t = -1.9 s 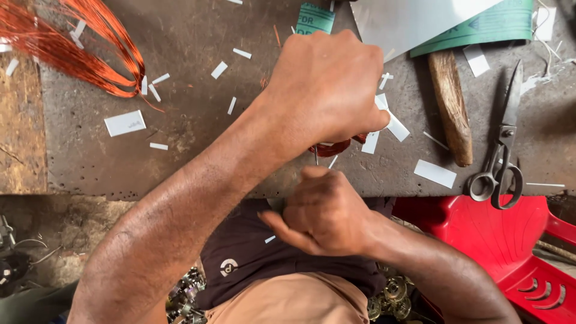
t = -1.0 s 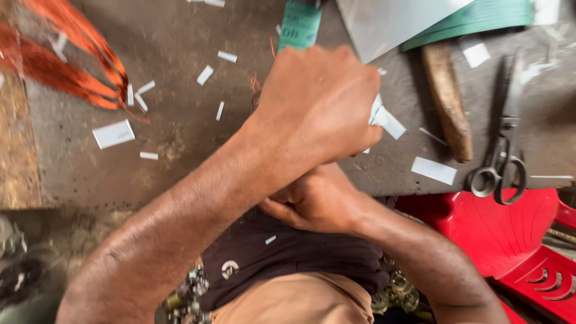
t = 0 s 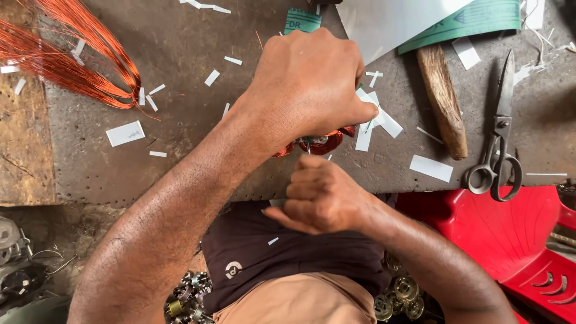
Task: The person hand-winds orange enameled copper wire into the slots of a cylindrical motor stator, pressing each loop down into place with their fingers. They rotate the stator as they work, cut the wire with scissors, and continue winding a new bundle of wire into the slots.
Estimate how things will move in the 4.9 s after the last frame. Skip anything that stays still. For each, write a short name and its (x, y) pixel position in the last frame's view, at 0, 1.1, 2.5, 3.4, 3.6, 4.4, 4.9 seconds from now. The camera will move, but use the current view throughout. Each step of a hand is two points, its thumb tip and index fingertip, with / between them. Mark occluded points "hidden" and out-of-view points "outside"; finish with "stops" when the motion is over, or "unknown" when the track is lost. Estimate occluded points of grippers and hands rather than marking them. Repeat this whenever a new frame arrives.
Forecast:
red-handled screwdriver: (311, 162) hidden (310, 175) (305, 169) (311, 176) (304, 165) (300, 158)
left hand: (362, 107)/(339, 88) (376, 117)/(327, 81) (359, 107)/(337, 89) (363, 114)/(341, 90) (372, 108)/(346, 99) (358, 112)/(342, 95) (359, 102)/(337, 77)
right hand: (269, 210)/(310, 213) (266, 218)/(308, 208) (266, 221)/(311, 225) (261, 211)/(301, 222) (270, 215)/(314, 228) (266, 192)/(304, 210) (262, 200)/(302, 216)

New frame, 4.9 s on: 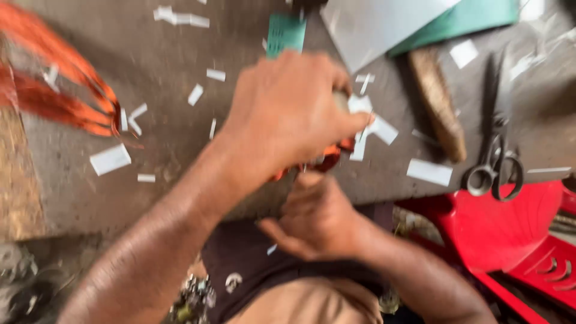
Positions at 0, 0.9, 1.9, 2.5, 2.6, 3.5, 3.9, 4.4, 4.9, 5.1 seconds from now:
cylindrical motor stator with copper windings: (308, 126) (314, 131) (322, 125) (310, 129) (300, 129) (289, 135) (286, 148) (277, 163) (259, 165) (257, 169)
red-handled screwdriver: (304, 178) (293, 199) (330, 217) (324, 208) (316, 231) (285, 217) (387, 134) (352, 97) stops
left hand: (368, 122)/(343, 93) (360, 139)/(340, 102) (380, 130)/(358, 101) (368, 130)/(344, 110) (351, 119)/(329, 94) (319, 136)/(306, 101) (310, 148)/(290, 110) (289, 173)/(238, 97) (256, 196)/(209, 134) (251, 205)/(209, 146)
right hand: (265, 223)/(307, 239) (253, 244)/(294, 256) (287, 269)/(331, 280) (285, 258)/(322, 271) (278, 284)/(322, 294) (249, 270)/(289, 278) (360, 177)/(374, 193) (314, 184)/(324, 184) (309, 181)/(318, 181) (308, 178)/(316, 176)

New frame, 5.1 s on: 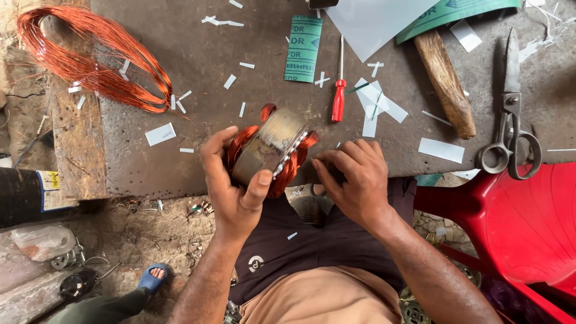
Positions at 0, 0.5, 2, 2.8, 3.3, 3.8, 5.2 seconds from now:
coil of orange copper wire: (94, 59) (94, 59) outside (314, 299) (306, 286) (291, 255) (259, 207)
left hand: (266, 174)/(231, 134) (192, 173)/(184, 140) outside/(74, 299) outside (265, 282)/(268, 279) (192, 240)/(218, 235) (323, 290)/(312, 284)
right hand: (317, 161)/(323, 158) (319, 161)/(325, 157) (331, 244)/(331, 235) (322, 300)/(319, 284) (334, 289)/(328, 278) (378, 267)/(370, 261) (367, 224)/(351, 227)

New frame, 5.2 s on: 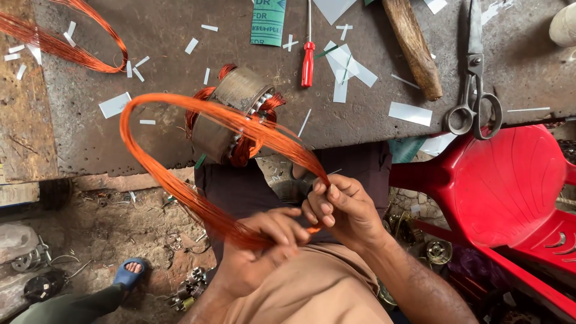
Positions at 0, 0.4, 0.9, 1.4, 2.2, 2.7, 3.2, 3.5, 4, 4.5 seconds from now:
coil of orange copper wire: (223, 167) (253, 156) (247, 181) (260, 213) (297, 231) (289, 233) (301, 242) (301, 239) (307, 214) (338, 199)
left hand: (295, 252)/(284, 247) (241, 230)/(250, 230) (218, 259)/(250, 201) (164, 191)/(194, 203) (170, 213)/(188, 221) (158, 229)/(180, 240) (178, 226)/(191, 234) (172, 242)/(189, 248) (200, 200)/(217, 200) (274, 187)/(285, 203)
right hand: (336, 187)/(321, 191) (360, 182)/(346, 184) (359, 196)/(341, 203) (354, 210)/(340, 212) (409, 238)/(395, 237) (407, 239)/(393, 240) (423, 256)/(410, 264) (440, 235)/(419, 246) (410, 208)/(399, 211) (411, 188)/(407, 181)

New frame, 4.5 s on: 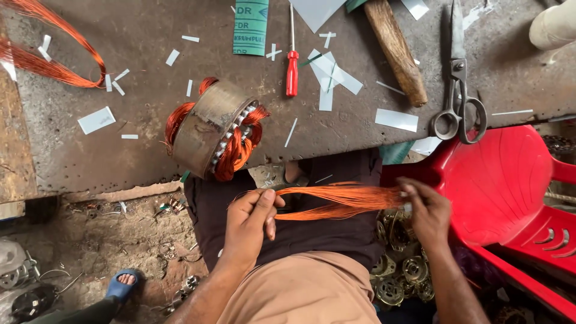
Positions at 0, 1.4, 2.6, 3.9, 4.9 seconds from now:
cylindrical motor stator with copper windings: (212, 129) (212, 129) (211, 120) (214, 118) (216, 118)
coil of orange copper wire: (335, 200) (317, 199) (312, 136) (308, 137) (316, 136)
left hand: (268, 191)/(280, 206) (243, 210)/(244, 193) (211, 99)/(215, 85) (212, 93)/(205, 87) (212, 99)/(207, 95)
right hand: (409, 186)/(405, 179) (312, 223)/(315, 213) (254, 129)/(261, 121) (256, 129)/(262, 121) (260, 127)/(266, 121)

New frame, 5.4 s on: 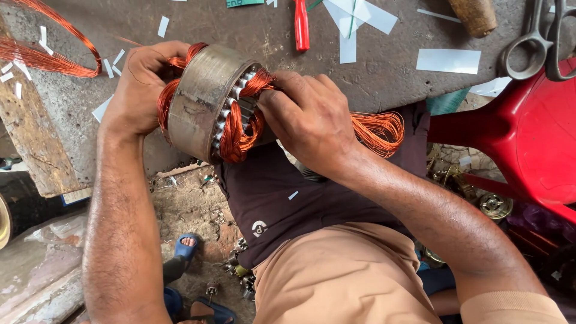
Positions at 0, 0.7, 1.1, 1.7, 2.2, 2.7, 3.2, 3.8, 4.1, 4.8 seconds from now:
cylindrical motor stator with copper windings: (211, 103) (212, 103) (208, 103) (222, 59) (213, 86) (189, 99) stops
coil of orange copper wire: (324, 115) (327, 114) (321, 113) (325, 102) (321, 122) (329, 139) stops
large metal scissors: (538, 22) (538, 22) (538, 22) (538, 22) (538, 22) (538, 22) (538, 22) (538, 22) (538, 22) outside
white insulation strip: (380, 18) (380, 18) (380, 18) (380, 18) (380, 18) (378, 25) (441, 80) (446, 16) (396, 61) outside
wide white insulation strip: (448, 61) (448, 61) (448, 61) (448, 61) (448, 61) (455, 82) (463, 107) outside stops
left hand: (211, 90)/(208, 64) (209, 77)/(199, 78) (214, 74)/(198, 75) (208, 39)/(220, 38) (205, 56)/(212, 61) (182, 70)/(167, 27) (213, 138)/(196, 120) (331, 72)/(324, 64) (397, 69)/(398, 48) (356, 1)/outside
right hand: (262, 106)/(268, 96) (265, 105)/(271, 95) (271, 107)/(266, 95) (297, 106)/(271, 87) (305, 139)/(278, 114) (382, 73)/(397, 43) (467, 82)/(475, 79) (469, 31)/(477, 20) (420, 83)/(433, 69) (538, 73)/(554, 53)

